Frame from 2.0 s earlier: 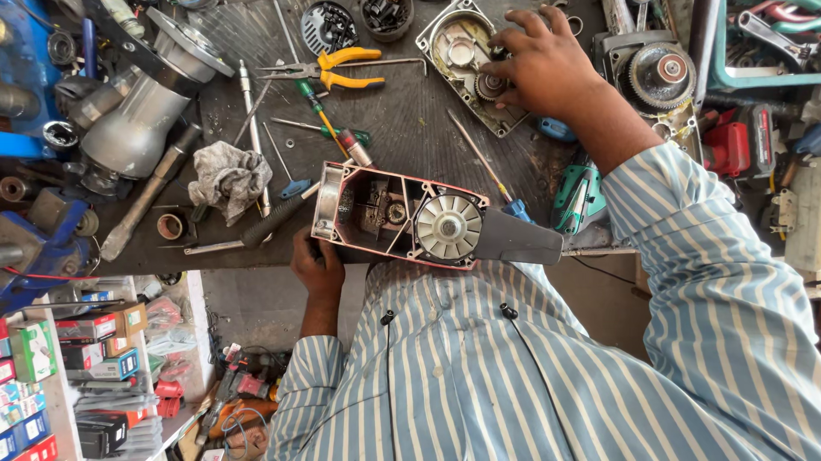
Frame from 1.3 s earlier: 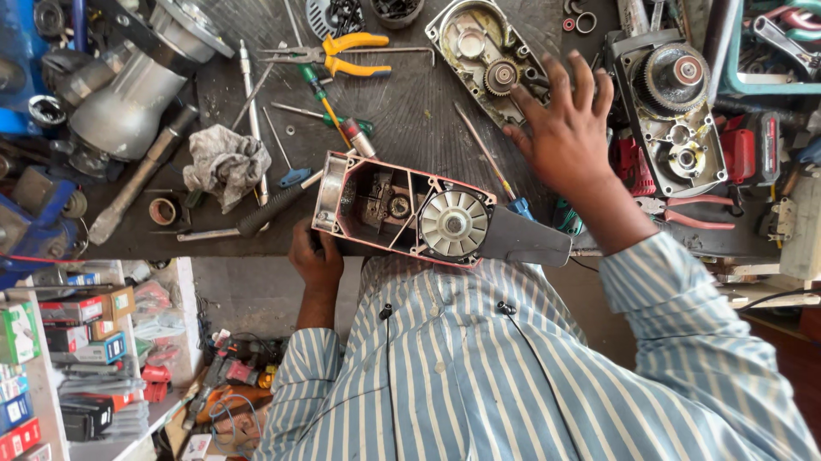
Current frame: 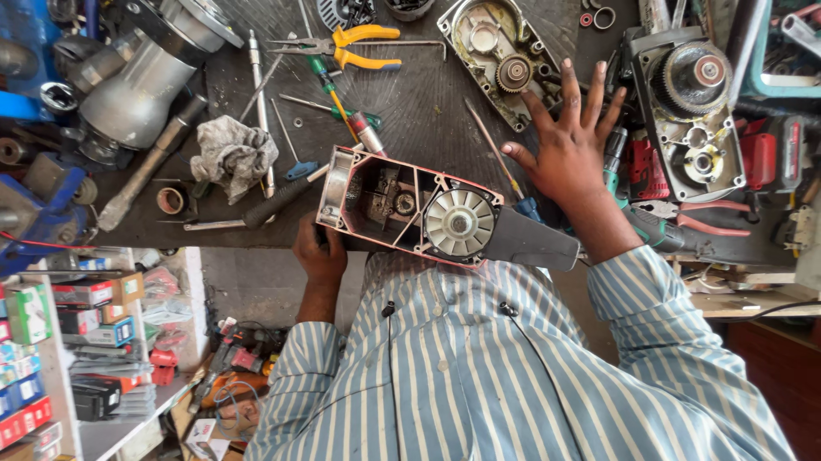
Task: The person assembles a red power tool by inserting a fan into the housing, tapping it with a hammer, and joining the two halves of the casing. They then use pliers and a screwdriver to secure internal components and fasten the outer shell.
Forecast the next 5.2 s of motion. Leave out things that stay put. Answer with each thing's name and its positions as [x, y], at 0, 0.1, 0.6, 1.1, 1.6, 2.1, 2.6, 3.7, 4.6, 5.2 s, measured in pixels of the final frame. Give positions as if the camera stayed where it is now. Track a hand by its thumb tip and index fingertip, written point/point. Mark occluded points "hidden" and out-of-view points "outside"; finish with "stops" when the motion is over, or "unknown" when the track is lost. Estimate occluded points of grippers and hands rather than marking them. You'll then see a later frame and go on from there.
red motor housing with black handle: [430, 215] [431, 215] [431, 214] [432, 208] [432, 208] [432, 208] [432, 208] [410, 204] [396, 209] [388, 200]
metal gearbox plate with large gear and connecting rod: [690, 115] [690, 115] [690, 115] [690, 115] [689, 109] [681, 161] [405, 391] [312, 377] [292, 395] [281, 351]
left hand: [329, 219]/[324, 211] [330, 219]/[324, 211] [332, 218]/[326, 211] [300, 213]/[294, 204] [312, 206]/[303, 196] [269, 200]/[261, 183] [301, 166]/[300, 128] [321, 177]/[346, 156] [347, 194]/[358, 168] [354, 176]/[370, 164]
right hand: [499, 149]/[526, 90] [498, 148]/[524, 88] [519, 109]/[580, 48] [617, 112]/[697, 77] [662, 156]/[793, 76] [670, 238]/[820, 103] [619, 355]/[694, 149] [539, 388]/[608, 218] [520, 400]/[575, 244] [506, 374]/[536, 212]

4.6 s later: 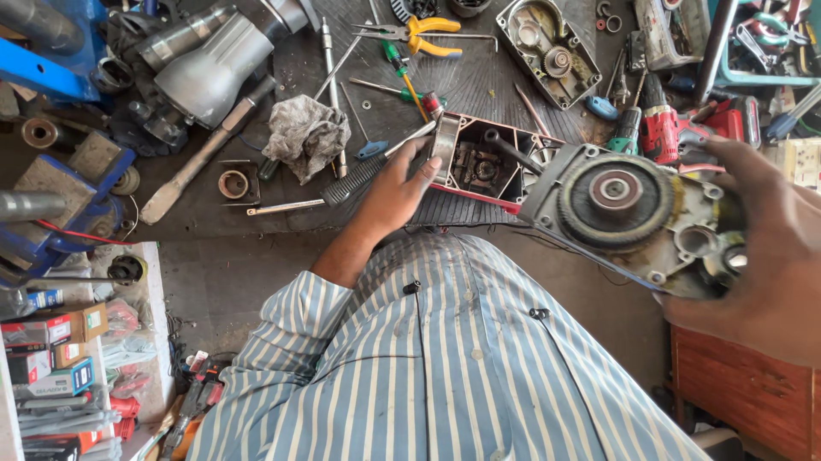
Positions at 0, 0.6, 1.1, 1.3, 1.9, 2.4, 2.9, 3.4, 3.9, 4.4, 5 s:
red motor housing with black handle: [498, 166] [481, 163] [455, 151] [455, 151] [514, 168] [560, 182] [566, 192] [560, 189] [554, 188] [571, 184] [515, 204]
metal gearbox plate with large gear and connecting rod: [644, 218] [595, 206] [546, 173] [524, 155] [566, 128] [571, 149] [586, 148] [579, 151] [569, 151] [567, 159] [518, 159]
left hand: [437, 162]/[431, 143] [424, 152]/[431, 145] [408, 149]/[412, 146] [398, 145]/[394, 132] [462, 206]/[535, 110] [454, 212]/[520, 121] [466, 217]/[536, 126] [464, 221]/[535, 126] [459, 221]/[527, 122] [440, 212]/[514, 121] [391, 170]/[295, 69]
right hand: [658, 293]/[722, 144] [633, 282]/[659, 139] [564, 255]/[568, 132] [550, 242]/[544, 122] [532, 216]/[540, 111] [584, 211]/[608, 191] [637, 206]/[652, 196] [637, 208]/[651, 196] [634, 209]/[646, 192] [624, 213]/[643, 152] [556, 227]/[580, 148]

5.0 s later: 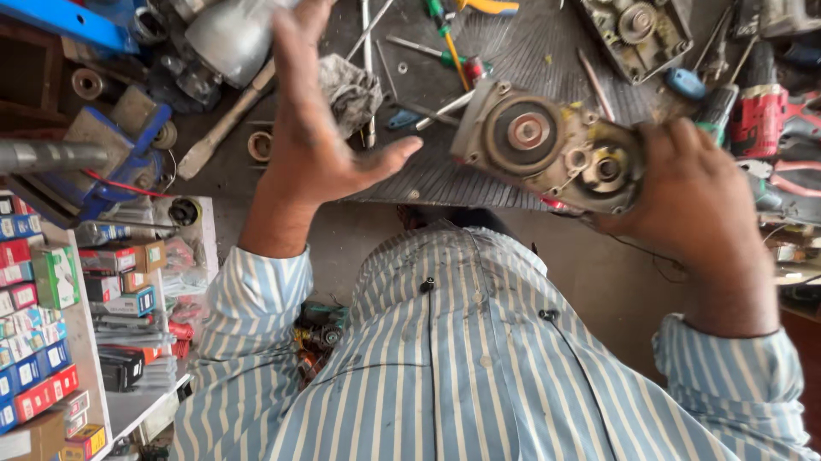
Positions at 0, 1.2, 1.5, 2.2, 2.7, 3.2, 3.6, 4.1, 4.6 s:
red motor housing with black handle: [554, 192] [546, 190] [550, 193] [557, 197] [551, 193] [567, 194] [579, 192] [598, 200] [607, 199]
metal gearbox plate with large gear and connecting rod: [554, 147] [557, 148] [558, 148] [567, 147] [564, 148] [556, 154] [574, 156] [582, 158] [576, 155]
crumpled grey rag: [349, 93] [286, 76] [300, 100] [295, 106] stops
red-headed hammer with black grip: [430, 119] [430, 119] [430, 119] [430, 119] [419, 126] [310, 54] [425, 193] [471, 238] [465, 222]
left hand: [409, 147]/[286, 31] [277, 69]/[254, 64] [305, 102]/[263, 41] [364, 178]/[259, 179] [402, 167]/[393, 128] [297, 92]/[306, 47] [442, 249]/[460, 195] [473, 281]/[508, 246] [468, 268]/[503, 230]
right hand: [598, 224]/[644, 133] [606, 225]/[652, 119] [616, 236]/[660, 122] [620, 217]/[665, 133] [618, 230]/[666, 136] [609, 228]/[658, 135] [606, 233]/[658, 135] [608, 225]/[665, 135] [605, 231]/[657, 136]

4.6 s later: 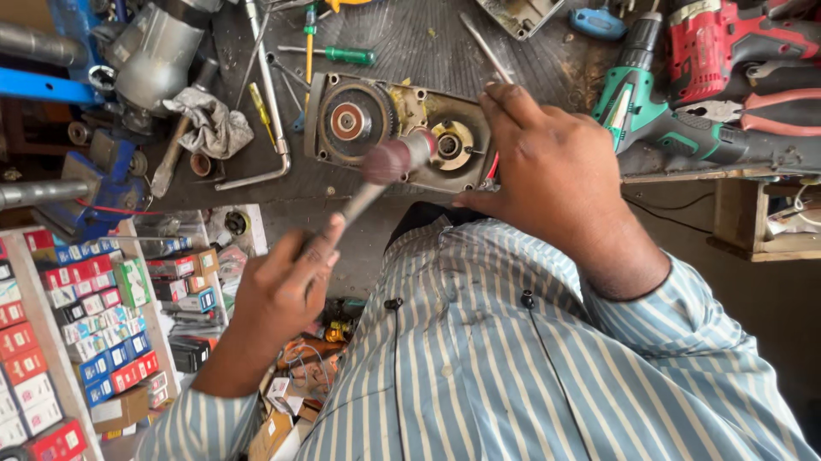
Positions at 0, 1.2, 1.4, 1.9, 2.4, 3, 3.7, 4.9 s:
red-headed hammer with black grip: [353, 211] [382, 176] [384, 172] [349, 214] [357, 231] [362, 242] [367, 229] [363, 174]
left hand: [334, 257]/[341, 218] [359, 229]/[370, 182] [355, 230]/[373, 181] [322, 269]/[334, 225] [338, 266]/[344, 230] [336, 277]/[343, 248] [339, 269]/[349, 237] [350, 231]/[356, 186]
right hand: [463, 208]/[486, 95] [467, 208]/[491, 95] [469, 208]/[493, 93] [480, 214]/[488, 95] [477, 212]/[489, 96] [477, 208]/[492, 99] [474, 209]/[487, 90] [470, 206]/[510, 48]

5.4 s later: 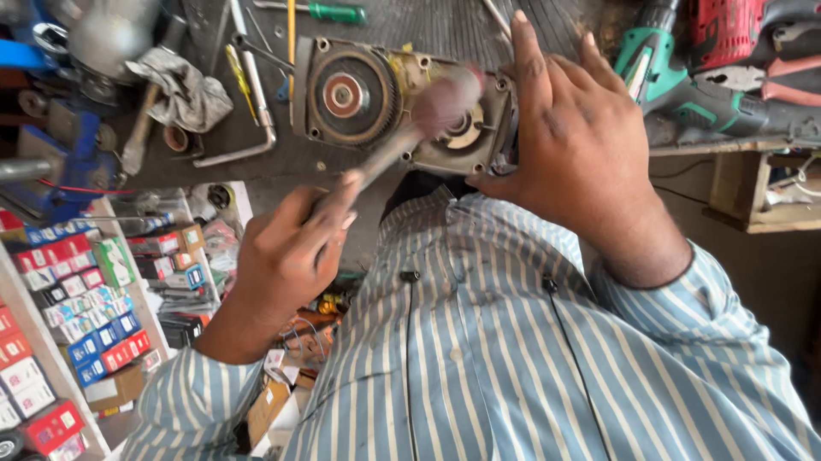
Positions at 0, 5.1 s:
left hand: [356, 215]/[370, 172] [377, 232]/[382, 207]

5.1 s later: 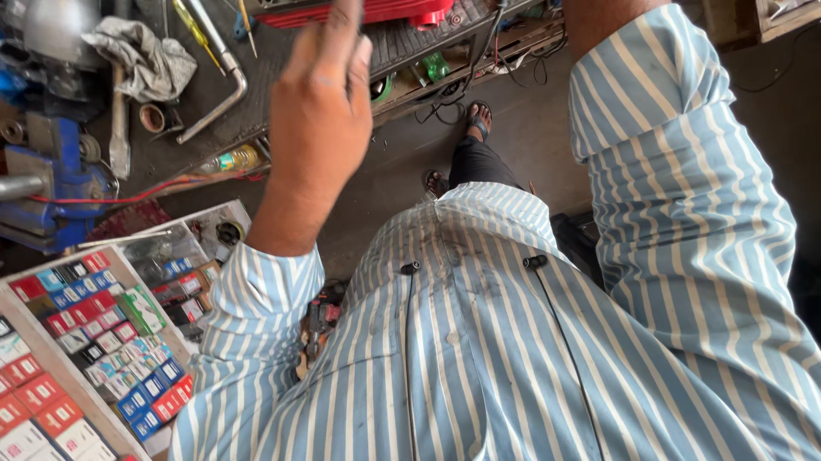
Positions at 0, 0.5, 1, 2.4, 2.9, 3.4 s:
red-headed hammer with black grip: hidden [324, 2] [138, 34] [178, 25] [178, 25] hidden
left hand: [362, 48]/outside [327, 53]/outside [178, 74]/[89, 27] outside outside outside

